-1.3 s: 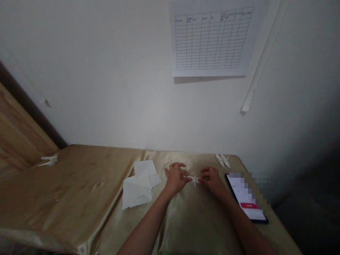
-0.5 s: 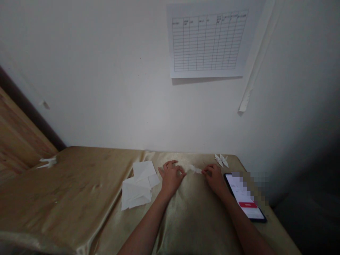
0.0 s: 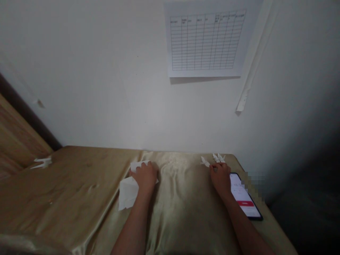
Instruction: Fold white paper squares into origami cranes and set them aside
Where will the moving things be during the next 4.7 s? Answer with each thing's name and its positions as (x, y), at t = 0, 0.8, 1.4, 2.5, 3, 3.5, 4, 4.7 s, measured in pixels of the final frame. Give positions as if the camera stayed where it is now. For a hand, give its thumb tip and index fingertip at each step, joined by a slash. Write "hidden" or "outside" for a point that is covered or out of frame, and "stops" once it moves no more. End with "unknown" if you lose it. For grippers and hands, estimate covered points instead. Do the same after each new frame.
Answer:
white origami crane: (205, 162) (211, 159) hidden (215, 160) stops
white paper square: (141, 168) (163, 167) (177, 170) (188, 176) (189, 180) stops
left hand: (155, 170)/(151, 166) (169, 168)/(169, 171) (184, 181)/(184, 172) (186, 182)/(186, 181) (184, 180)/(182, 179) (182, 183)/(185, 180) (184, 187)/(185, 180) (185, 187)/(185, 180)
right hand: (212, 166)/(211, 167) (218, 161)/(218, 164) (211, 162)/(210, 161) (197, 179)/(193, 180) (196, 176)/(195, 178) (195, 176)/(194, 179) (195, 175)/(192, 178) (195, 178)/(195, 180)

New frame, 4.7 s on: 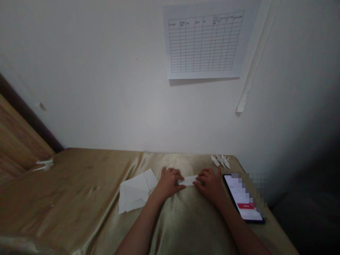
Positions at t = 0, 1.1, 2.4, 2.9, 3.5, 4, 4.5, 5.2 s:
left hand: (185, 189)/(185, 181) (185, 185)/(184, 180) (187, 187)/(183, 178) (180, 190)/(181, 179) (181, 189)/(182, 179) (189, 188)/(183, 178) (187, 189)/(182, 178) (178, 192)/(182, 179)
right hand: (196, 180)/(195, 182) (197, 179)/(196, 182) (192, 185)/(193, 176) (198, 185)/(195, 176) (203, 185)/(196, 178) (193, 185)/(195, 175) (198, 186)/(194, 172) (203, 186)/(194, 176)

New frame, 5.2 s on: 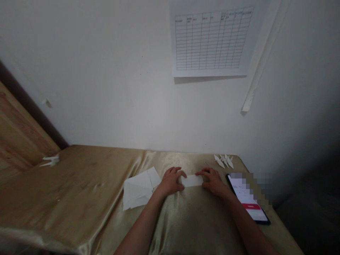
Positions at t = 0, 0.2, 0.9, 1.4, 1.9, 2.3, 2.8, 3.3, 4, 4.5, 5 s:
left hand: (181, 190)/(185, 178) (181, 190)/(185, 179) (193, 187)/(189, 175) (191, 186)/(189, 175) (181, 188)/(189, 178) (183, 186)/(186, 177) (183, 187)/(185, 174) (183, 187)/(188, 175) (181, 185)/(191, 179) (184, 184)/(194, 183) (190, 186)/(192, 176)
right hand: (206, 185)/(197, 175) (207, 184)/(197, 175) (196, 184)/(197, 174) (199, 184)/(197, 174) (206, 185)/(197, 176) (203, 182)/(197, 176) (202, 182)/(198, 172) (202, 182)/(198, 172) (202, 178)/(200, 179) (201, 188)/(196, 179) (200, 184)/(196, 179)

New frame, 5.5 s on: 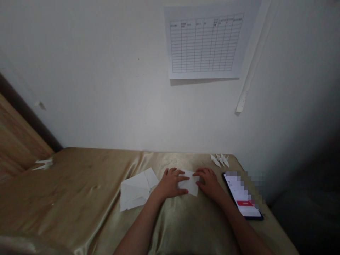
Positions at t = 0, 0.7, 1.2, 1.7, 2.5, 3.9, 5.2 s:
left hand: (187, 194)/(189, 179) (189, 183)/(187, 179) (184, 182)/(186, 173) (186, 183)/(186, 181) (187, 184)/(186, 179) (185, 182)/(186, 177) (191, 185)/(187, 176)
right hand: (199, 182)/(193, 176) (196, 182)/(194, 183) (196, 180)/(197, 181) (196, 177)/(195, 179) (193, 178)/(195, 174) (192, 180)/(190, 178) (192, 182)/(192, 178)

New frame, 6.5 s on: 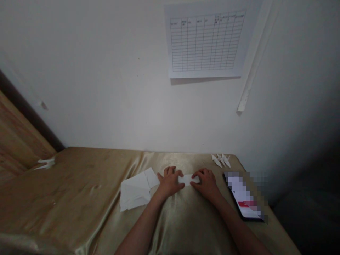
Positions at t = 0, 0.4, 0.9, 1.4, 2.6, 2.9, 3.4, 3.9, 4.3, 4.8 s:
right hand: (193, 183)/(193, 178) (192, 183)/(192, 178) (199, 183)/(195, 177) (201, 183)/(197, 177) (199, 184)/(196, 173) (203, 184)/(197, 172) (202, 183)/(196, 175) (199, 180)/(194, 179) (198, 182)/(194, 179) (197, 185)/(193, 179)

